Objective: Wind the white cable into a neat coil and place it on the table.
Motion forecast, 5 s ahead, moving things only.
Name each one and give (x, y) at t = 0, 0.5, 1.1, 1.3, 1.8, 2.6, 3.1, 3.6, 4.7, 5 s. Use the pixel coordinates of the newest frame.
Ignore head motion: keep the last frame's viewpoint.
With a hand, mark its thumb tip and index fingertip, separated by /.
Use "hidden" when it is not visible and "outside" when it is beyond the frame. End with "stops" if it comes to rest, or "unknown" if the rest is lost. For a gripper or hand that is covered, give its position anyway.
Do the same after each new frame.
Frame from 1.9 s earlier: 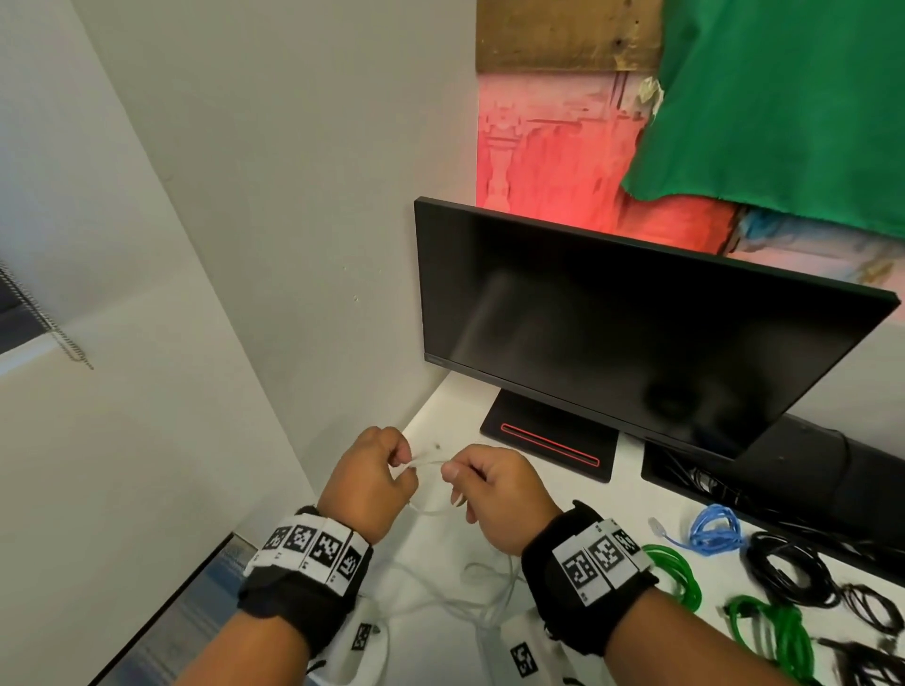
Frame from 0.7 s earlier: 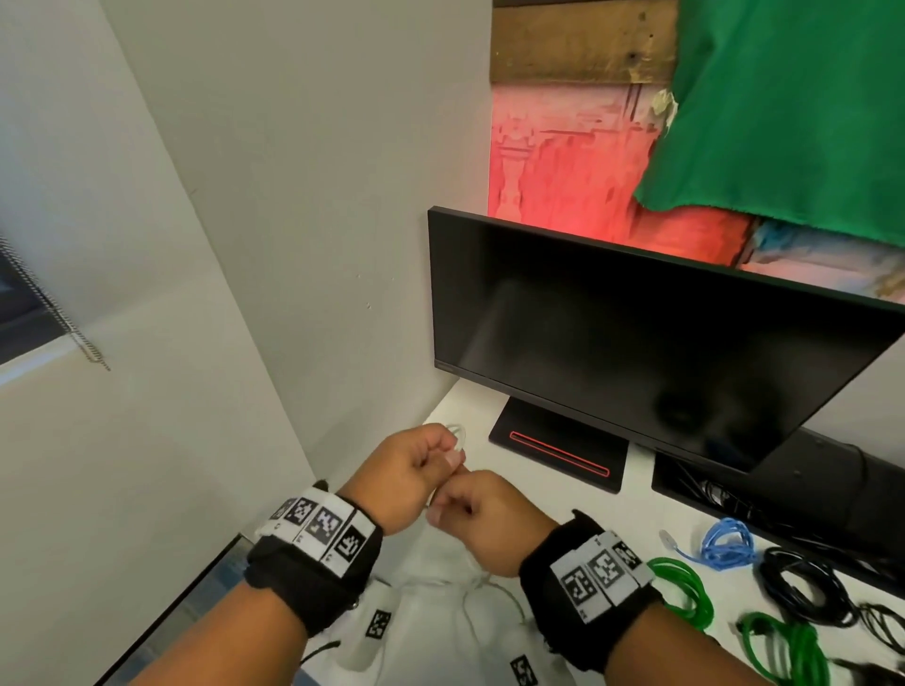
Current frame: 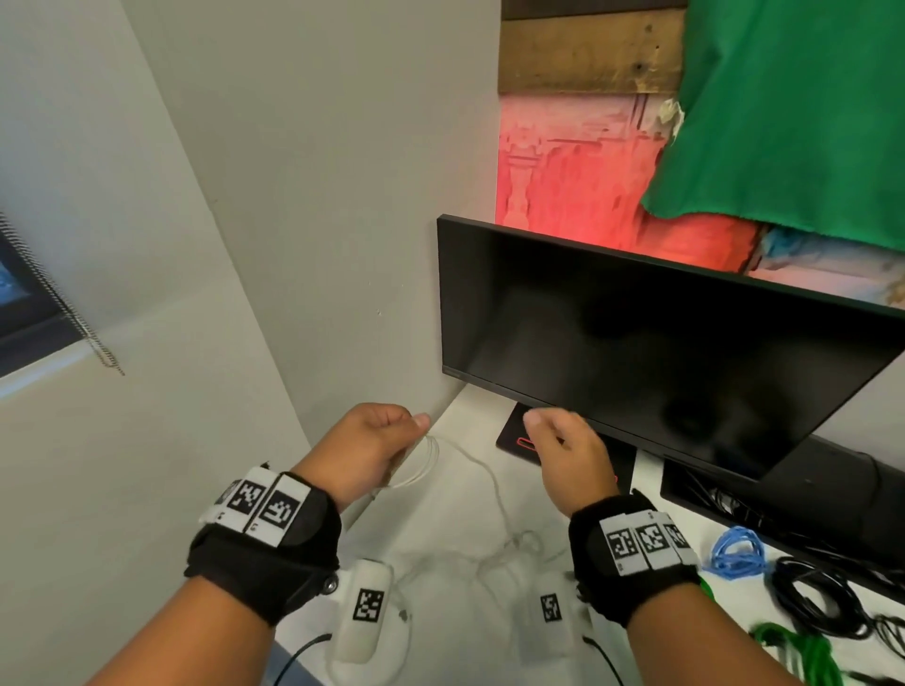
white cable: (452, 446) (430, 425) (478, 474) (480, 465) (476, 378) (500, 266) (528, 324) (531, 308) (469, 353) (468, 341)
left hand: (425, 417)/(393, 447) (393, 390)/(402, 410) (473, 474)/(447, 489) (418, 459)/(398, 481) (455, 366)/(431, 403) (450, 215)/(447, 235) (556, 277)/(558, 300) (488, 256)/(495, 271) (414, 312)/(419, 329) (412, 296)/(418, 306)
right hand: (529, 416)/(523, 432) (503, 481)/(509, 492) (541, 456)/(512, 450) (600, 478)/(575, 472) (533, 388)/(530, 376) (569, 362)/(591, 378) (543, 300)/(553, 323) (545, 288)/(563, 305) (533, 475)/(527, 495) (535, 462)/(522, 451)

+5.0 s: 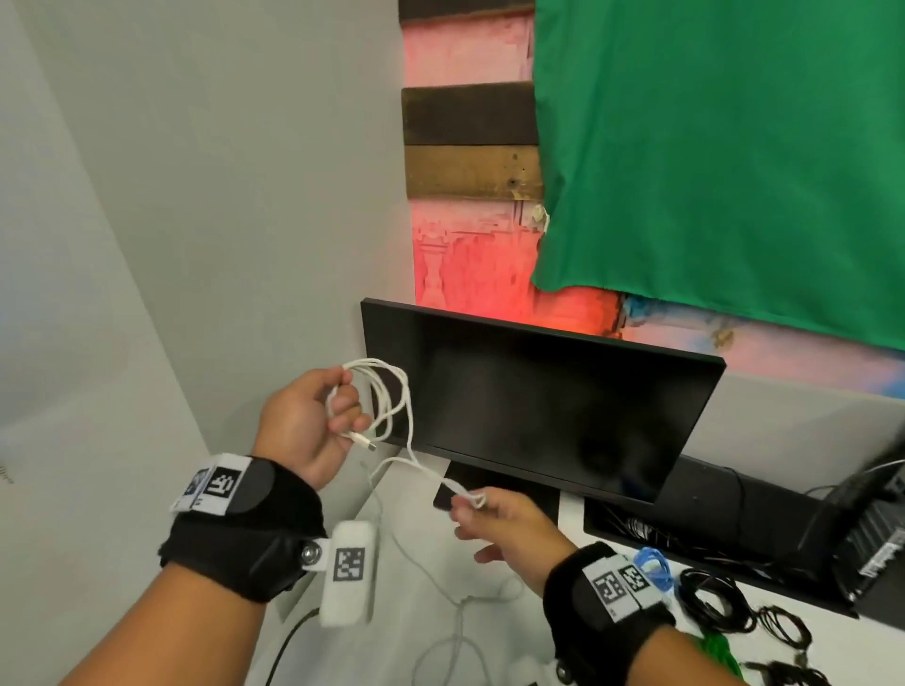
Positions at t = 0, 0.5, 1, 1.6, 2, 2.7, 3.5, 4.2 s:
white cable: (390, 410) (404, 322) (400, 295) (353, 278) (395, 356) (360, 464) (420, 548) (395, 501)
left hand: (339, 375)/(344, 384) (365, 287)/(378, 294) (352, 238)/(358, 244) (299, 242)/(308, 249) (364, 297)/(383, 303) (317, 454)/(321, 443) (406, 531)/(416, 540) (389, 464)/(402, 457)
right hand: (456, 510)/(447, 503) (417, 435)/(433, 402) (470, 495)/(460, 484) (463, 408)/(455, 426) (452, 501)/(446, 508) (479, 478)/(487, 508) (481, 496)/(504, 536) (430, 585)/(426, 599)

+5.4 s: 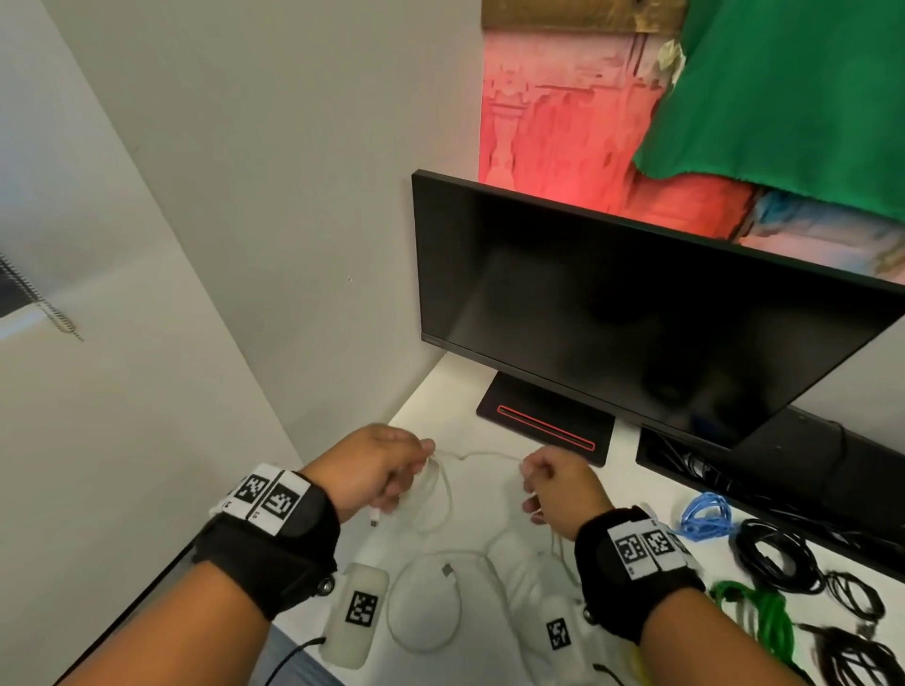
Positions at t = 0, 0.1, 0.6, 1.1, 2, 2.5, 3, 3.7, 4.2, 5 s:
white cable: (445, 488) (452, 495) (460, 485) (436, 456) (502, 512) (411, 443) (394, 415) (402, 396) (426, 411) (398, 356)
left hand: (433, 447)/(412, 469) (442, 454)/(430, 478) (449, 423)/(454, 464) (416, 400)/(435, 407) (468, 463)/(454, 508) (408, 436)/(386, 459) (378, 395)/(367, 425) (372, 360)/(357, 394) (405, 356)/(402, 393) (368, 301)/(364, 338)
right hand: (527, 465)/(519, 474) (530, 435)/(526, 449) (457, 453)/(441, 473) (469, 488)/(471, 497) (458, 480)/(461, 506) (500, 460)/(487, 455) (485, 496)/(492, 492) (461, 463)/(450, 457) (405, 454)/(402, 414) (484, 459)/(465, 402)

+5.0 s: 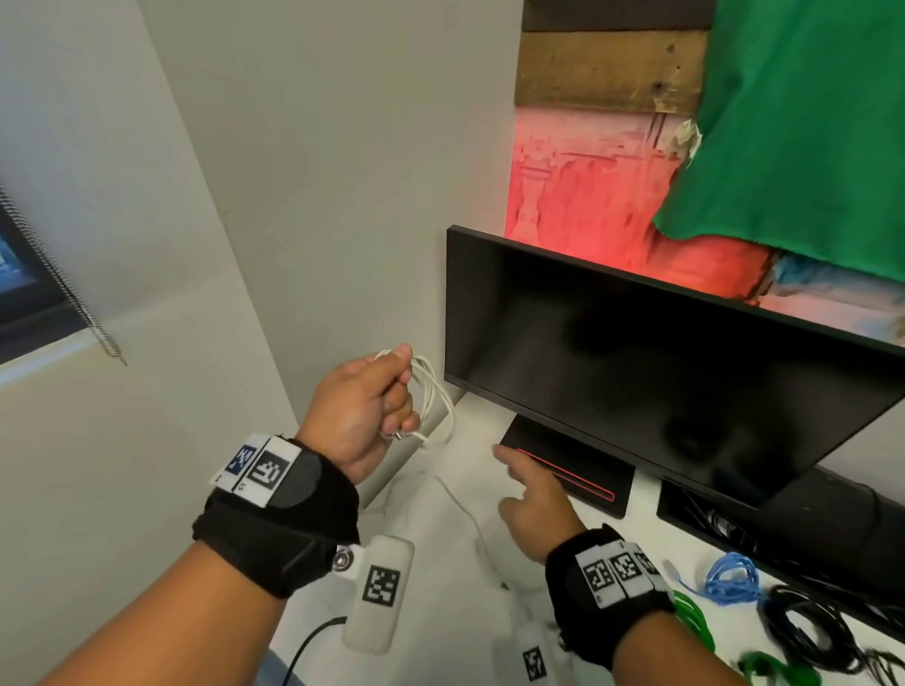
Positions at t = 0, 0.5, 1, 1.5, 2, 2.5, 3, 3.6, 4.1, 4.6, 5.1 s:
white cable: (431, 399) (399, 360) (431, 398) (420, 399) (434, 435) (432, 456) (410, 414) (388, 338) (420, 377) (373, 357) (401, 363)
left hand: (406, 346)/(402, 380) (344, 292)/(348, 328) (405, 346)/(403, 380) (409, 363)/(423, 378) (453, 410)/(458, 413) (441, 472)/(447, 472) (407, 382)/(391, 411) (350, 274)/(351, 305) (406, 326)/(399, 359) (340, 292)/(340, 325) (376, 306)/(376, 337)
right hand: (505, 504)/(488, 445) (490, 543)/(480, 568) (496, 477)/(495, 430) (405, 493)/(412, 471) (408, 505)/(423, 543) (397, 534)/(410, 553) (480, 527)/(453, 489) (485, 579)/(492, 584) (488, 431)/(496, 381) (504, 496)/(489, 518) (523, 492)/(515, 477)

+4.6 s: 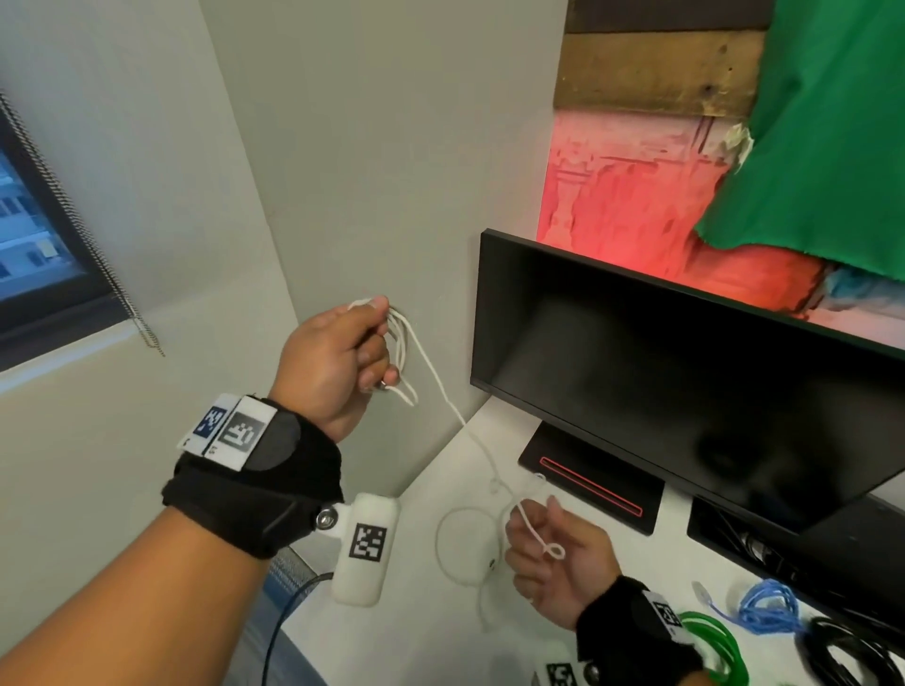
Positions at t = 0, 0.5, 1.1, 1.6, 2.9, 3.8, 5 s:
white cable: (407, 361) (436, 368) (430, 367) (419, 372) (443, 442) (467, 490) (444, 438)
left hand: (377, 295)/(377, 328) (413, 310)/(412, 341) (412, 312)/(410, 343) (402, 324)/(398, 354) (462, 451)/(466, 438) (463, 502)/(469, 507) (443, 414)/(472, 412)
right hand: (533, 507)/(517, 528) (550, 503)/(542, 486) (447, 486)/(441, 494) (538, 558)/(540, 595) (437, 572)/(442, 582) (550, 464)/(559, 497) (459, 513)/(452, 533)

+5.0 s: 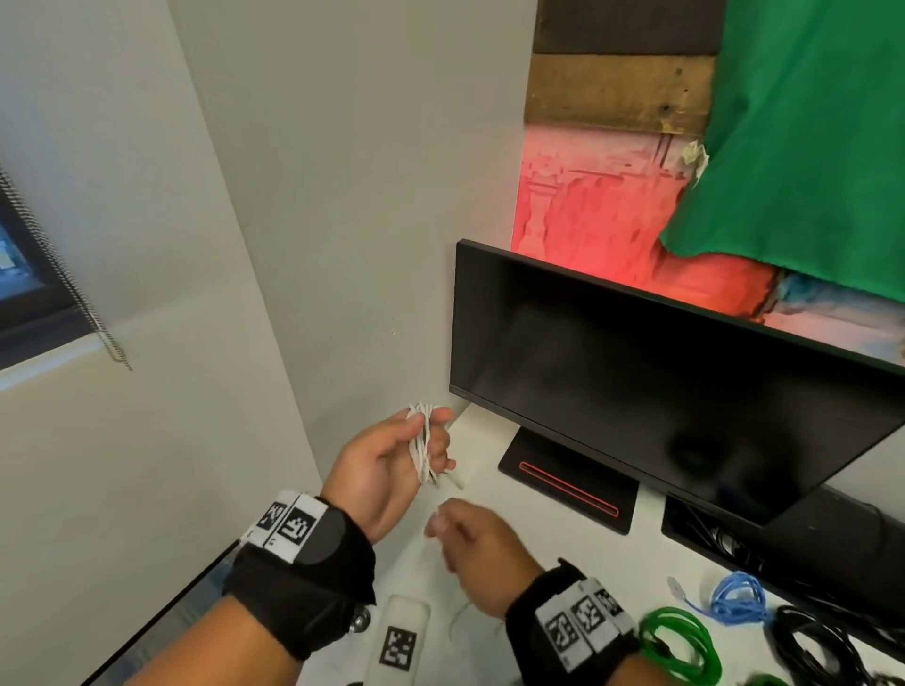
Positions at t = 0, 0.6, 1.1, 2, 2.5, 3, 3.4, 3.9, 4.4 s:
white cable: (423, 446) (409, 468) (399, 451) (410, 411) (424, 444) (417, 448) (458, 521) (433, 454) (478, 550)
left hand: (421, 421)/(450, 419) (421, 485)/(401, 500) (399, 426)/(388, 448) (398, 372)/(389, 398) (412, 404)/(405, 425) (428, 467)/(444, 439) (472, 530)/(458, 553) (437, 454)/(463, 435) (467, 584)/(482, 577)
right hand: (438, 520)/(432, 540) (502, 508)/(518, 503) (546, 439)/(530, 457) (505, 586)/(507, 547) (524, 454)/(533, 453) (409, 572)/(407, 585) (492, 503)/(503, 510) (442, 549)/(451, 581) (475, 531)/(493, 516)

